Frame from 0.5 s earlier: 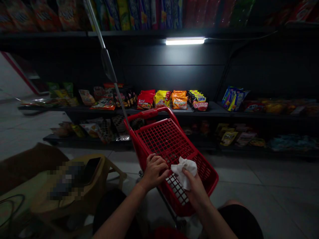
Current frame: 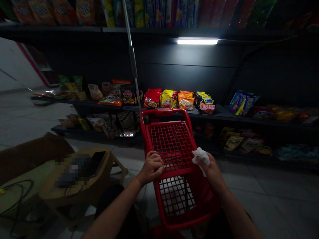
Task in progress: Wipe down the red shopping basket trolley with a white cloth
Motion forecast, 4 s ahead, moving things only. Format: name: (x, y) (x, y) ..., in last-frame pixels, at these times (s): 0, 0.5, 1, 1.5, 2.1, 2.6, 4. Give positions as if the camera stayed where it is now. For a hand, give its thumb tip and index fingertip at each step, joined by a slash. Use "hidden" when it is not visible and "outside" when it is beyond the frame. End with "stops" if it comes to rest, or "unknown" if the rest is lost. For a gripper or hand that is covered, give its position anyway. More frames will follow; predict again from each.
white cloth: (201, 159) (198, 164) (182, 171) (183, 171) (181, 157) (170, 153) (164, 154)
left hand: (163, 166)/(163, 172) (171, 177)/(170, 172) (162, 175)/(163, 171) (172, 179)/(172, 179) (154, 167)/(163, 164) (154, 164)/(156, 164) (159, 168)/(160, 164)
right hand: (200, 160)/(202, 153) (198, 171)/(194, 162) (184, 177)/(176, 169) (181, 175)/(176, 171) (185, 164)/(174, 159) (178, 157)/(169, 156) (158, 153)/(153, 150)

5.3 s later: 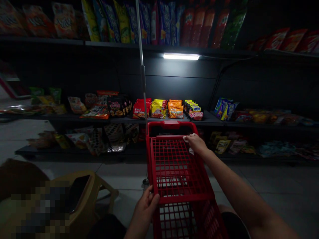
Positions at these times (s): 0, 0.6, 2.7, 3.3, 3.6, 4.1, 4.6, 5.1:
red shopping basket trolley: (178, 186) (181, 187) (181, 188) (183, 189) (183, 190) (182, 192) stops
white cloth: (189, 143) (196, 150) (163, 152) (166, 159) (184, 161) (184, 162) (173, 176) (170, 175)
right hand: (188, 143)/(184, 141) (197, 146)/(195, 146) (166, 159)/(159, 157) (170, 167)/(163, 163) (187, 158)/(185, 154) (185, 167)/(184, 156) (178, 178)/(171, 174) (172, 183)/(166, 178)

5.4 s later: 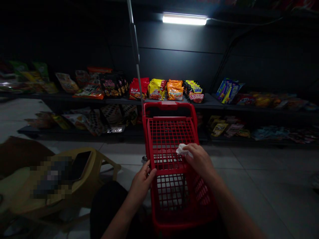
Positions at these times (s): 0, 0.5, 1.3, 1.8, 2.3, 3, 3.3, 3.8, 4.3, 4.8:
red shopping basket trolley: (174, 166) (174, 166) (175, 165) (173, 164) (172, 164) (172, 160) (173, 158) (171, 154) (167, 149) (161, 145)
white cloth: (182, 150) (186, 156) (167, 159) (173, 156) (184, 160) (192, 128) (179, 122) (200, 106) (197, 92) (193, 91)
left hand: (156, 168)/(155, 159) (156, 168)/(154, 159) (155, 169)/(154, 160) (154, 169)/(152, 160) (155, 169)/(148, 158) (148, 148)/(149, 136) (147, 138)/(149, 127) (149, 117)/(149, 112) (141, 89)/(141, 88) (136, 89)/(138, 92)
right hand: (188, 154)/(182, 150) (191, 161)/(183, 157) (160, 180)/(157, 178) (166, 174)/(160, 172) (185, 175)/(178, 169) (191, 144)/(183, 136) (176, 139)/(167, 131) (197, 114)/(199, 102) (195, 96)/(198, 88) (191, 93)/(191, 88)

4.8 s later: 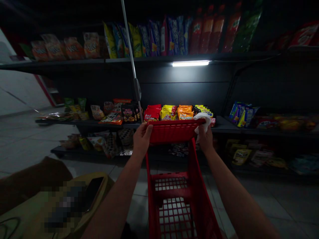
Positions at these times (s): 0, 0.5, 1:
white cloth: (203, 123) (201, 104) (194, 101)
left hand: (151, 126)/(152, 126) (152, 134)/(140, 127) (153, 137)/(149, 138)
right hand: (201, 126)/(200, 119) (201, 111)/(199, 112) (193, 108)/(199, 101)

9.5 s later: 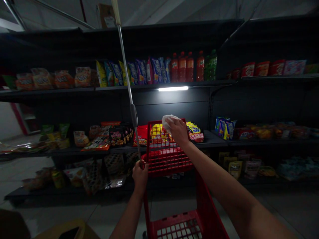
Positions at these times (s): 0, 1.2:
red shopping basket trolley: (173, 200) (175, 208)
white cloth: (169, 122) (172, 163)
right hand: (171, 127)/(166, 120) (163, 175)/(158, 169)

